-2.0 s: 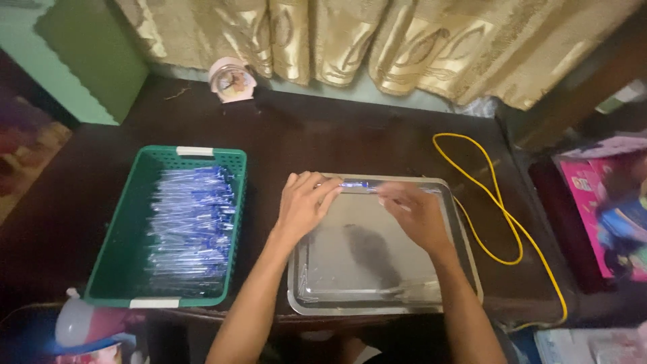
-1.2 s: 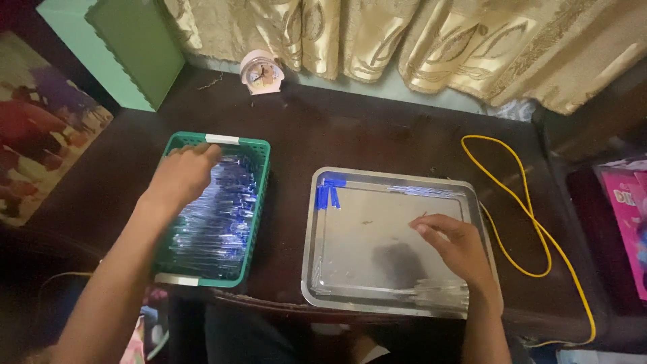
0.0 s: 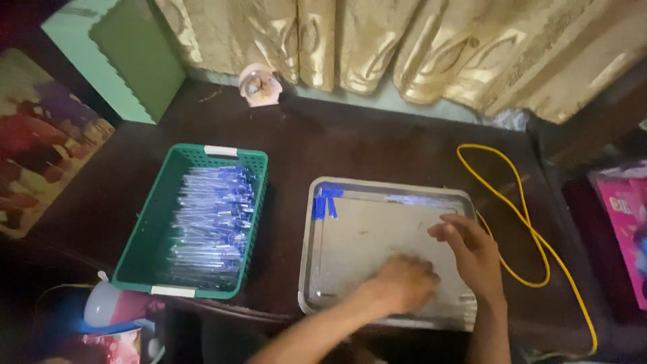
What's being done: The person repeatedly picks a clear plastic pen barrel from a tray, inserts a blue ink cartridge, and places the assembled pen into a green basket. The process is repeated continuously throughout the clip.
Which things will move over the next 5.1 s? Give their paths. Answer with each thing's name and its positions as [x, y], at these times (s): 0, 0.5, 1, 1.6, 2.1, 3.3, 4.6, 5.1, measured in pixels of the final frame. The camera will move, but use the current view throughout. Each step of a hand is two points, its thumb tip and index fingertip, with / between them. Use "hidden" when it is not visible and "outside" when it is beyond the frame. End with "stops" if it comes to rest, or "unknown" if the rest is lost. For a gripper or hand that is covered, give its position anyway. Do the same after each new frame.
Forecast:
clear plastic pen barrel: hidden hidden hidden [402, 244] [375, 195] [371, 185] stops
left hand: [429, 291]/[427, 289] [434, 285]/[428, 292] [439, 293]/[440, 284] [403, 256]/[410, 256] [364, 197]/[377, 194] [361, 191]/[366, 186] stops
right hand: [445, 226]/[440, 222] [442, 227]/[436, 225] [439, 228]/[433, 226] [452, 228]/[448, 225] [434, 227]/[427, 231] [319, 291]/[320, 282] [323, 295]/[328, 294] [321, 292]/[326, 293]

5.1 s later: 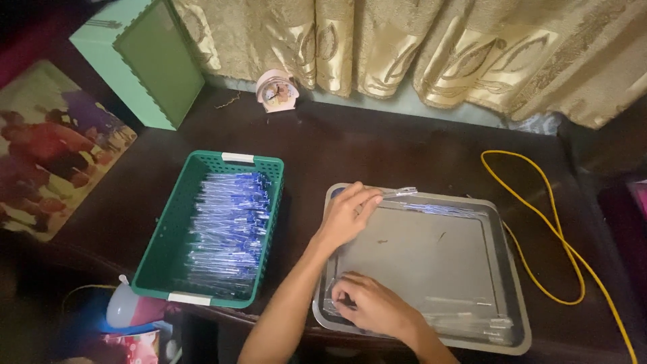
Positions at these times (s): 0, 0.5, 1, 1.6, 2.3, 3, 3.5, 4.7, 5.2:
clear plastic pen barrel: [390, 193] [391, 193] [388, 192] [391, 195] [394, 194] [377, 184] [391, 193] [392, 198] [391, 201]
left hand: [377, 199]/[383, 193] [377, 200]/[382, 195] [375, 198]/[380, 194] [380, 201]/[385, 198] [384, 201]/[391, 198] [371, 195]/[377, 193] [379, 199]/[387, 198] [380, 202]/[387, 202] [380, 206]/[384, 207]
right hand: [335, 304]/[341, 306] [337, 305]/[341, 306] [362, 272]/[351, 271] [440, 195]/[434, 193] [431, 194]/[421, 186] [456, 222]/[451, 214] [458, 221]/[449, 215] [453, 218]/[449, 217] [465, 216]/[456, 202]

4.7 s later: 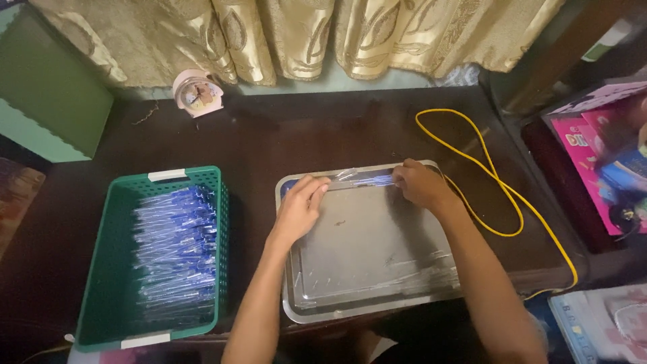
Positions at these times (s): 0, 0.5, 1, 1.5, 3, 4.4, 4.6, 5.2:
clear plastic pen barrel: [337, 179] [337, 182] [336, 179] [333, 175] [319, 175] [329, 180] [329, 180] [336, 186]
thin blue ink cartridge: hidden [389, 171] [369, 169] [353, 165] hidden hidden hidden hidden
blue pen cap with clip: hidden hidden hidden hidden [369, 174] [366, 180] [366, 181] [355, 185]
left hand: [326, 187]/[333, 185] [327, 190]/[332, 190] [327, 188]/[332, 187] [322, 182]/[328, 178] [309, 183]/[315, 179] [318, 186]/[325, 183] [319, 186]/[326, 185] [325, 191]/[335, 188]
right hand: [401, 184]/[397, 183] [410, 179]/[400, 168] [401, 180]/[387, 169] [369, 167]/[364, 140] [383, 188]/[383, 184] [379, 194]/[368, 183] [380, 193]/[369, 182] [372, 184]/[363, 180]

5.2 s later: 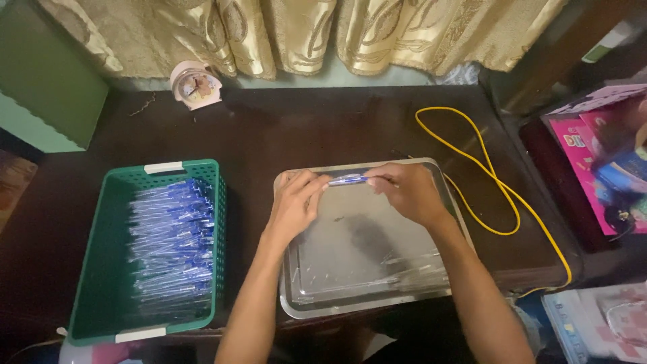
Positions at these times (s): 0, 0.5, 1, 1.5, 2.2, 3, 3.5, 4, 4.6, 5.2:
clear plastic pen barrel: [337, 181] [341, 178] [343, 182] [332, 209] [128, 240] hidden hidden hidden hidden hidden
left hand: [325, 185]/[335, 183] [323, 188]/[333, 183] [326, 188]/[339, 184] [337, 222]/[357, 209] [153, 245]/[175, 227] [165, 234]/[176, 236] [364, 256]/[367, 246] [400, 252]/[394, 250] [421, 260]/[406, 256] [415, 266]/[394, 257]
right hand: [373, 179]/[364, 175] [373, 179]/[367, 177] [373, 184]/[371, 176] [365, 217]/[362, 211] [382, 225]/[379, 219] [382, 219]/[378, 217] [401, 210]/[396, 213] [410, 197]/[410, 191] [412, 197]/[411, 198] [423, 194]/[421, 198]

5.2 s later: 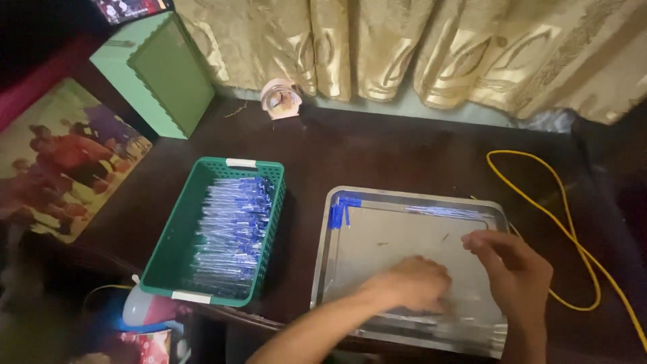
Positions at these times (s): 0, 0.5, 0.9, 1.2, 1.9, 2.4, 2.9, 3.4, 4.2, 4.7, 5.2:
clear plastic pen barrel: hidden [375, 190] [367, 187] [364, 184] [369, 190] [373, 192] [375, 194] [381, 207] [393, 217] [381, 197] [377, 192]
left hand: [454, 314]/[433, 299] [362, 197]/[366, 195] [351, 194]/[358, 191] [354, 194]/[356, 189] [356, 197]/[361, 189] [361, 200]/[364, 192] [364, 202]/[367, 195] [372, 208]/[372, 210] [378, 220]/[389, 219] [371, 206]/[382, 202] [370, 207]/[376, 203]
right hand: [475, 239]/[473, 242] [382, 287]/[379, 269] [343, 312]/[336, 293] [337, 312]/[331, 298] [347, 293]/[345, 288] [421, 278]/[415, 266] [419, 275]/[416, 275] [433, 251]/[423, 243] [429, 229]/[422, 221] [451, 223]/[450, 216] [457, 221]/[452, 218]

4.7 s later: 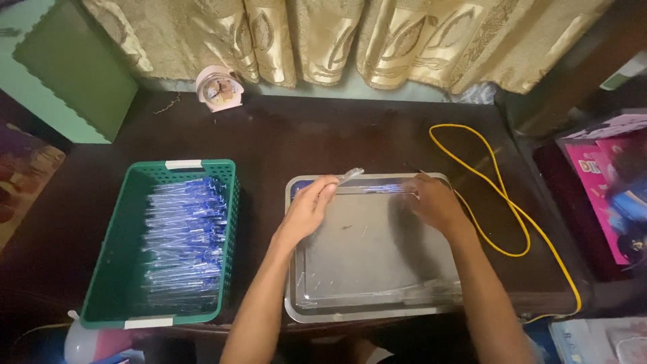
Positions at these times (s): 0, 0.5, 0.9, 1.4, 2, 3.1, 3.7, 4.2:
clear plastic pen barrel: [342, 179] [337, 174] [341, 178] [347, 186] [345, 185] [324, 172] [315, 173] [307, 169]
thin blue ink cartridge: hidden hidden [388, 188] [391, 178] [379, 177] hidden hidden hidden
left hand: [332, 189]/[342, 183] [331, 190]/[337, 186] [334, 191]/[341, 187] [338, 194]/[340, 193] [336, 192]/[340, 192] [319, 181]/[328, 178] [313, 179]/[319, 176] [306, 174]/[311, 176]
right hand: [407, 196]/[405, 189] [411, 193]/[406, 191] [412, 199]/[409, 190] [415, 185]/[406, 179] [410, 182]/[402, 176] [371, 236]/[359, 220] [330, 217]/[332, 211] [322, 217]/[327, 214]

